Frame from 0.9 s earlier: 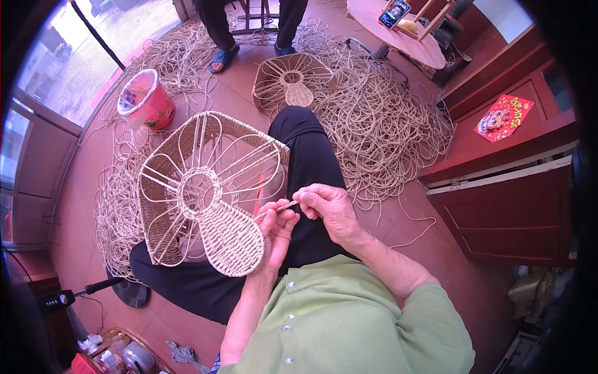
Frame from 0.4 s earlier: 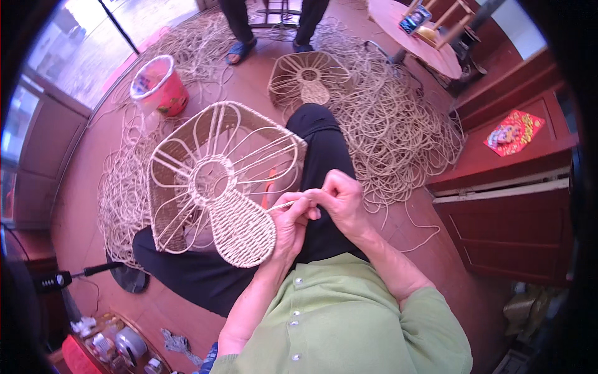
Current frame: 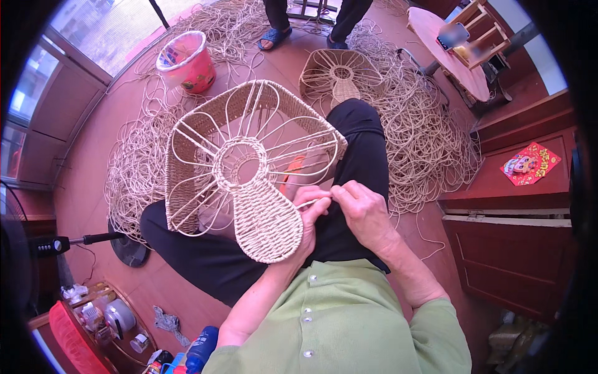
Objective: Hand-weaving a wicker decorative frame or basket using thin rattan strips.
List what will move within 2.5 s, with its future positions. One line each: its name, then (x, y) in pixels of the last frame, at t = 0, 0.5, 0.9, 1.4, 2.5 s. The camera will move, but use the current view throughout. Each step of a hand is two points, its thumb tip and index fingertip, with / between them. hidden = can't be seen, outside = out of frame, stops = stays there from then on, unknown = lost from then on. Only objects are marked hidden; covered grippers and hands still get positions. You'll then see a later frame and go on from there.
left hand: (324, 200)/(323, 196) (257, 219)/(266, 205) (267, 223)/(272, 211) (256, 223)/(271, 203) (257, 214)/(273, 196)
right hand: (340, 205)/(336, 192) (307, 218)/(303, 207) (304, 223)/(296, 212) (298, 224)/(295, 215) (311, 189)/(310, 178)

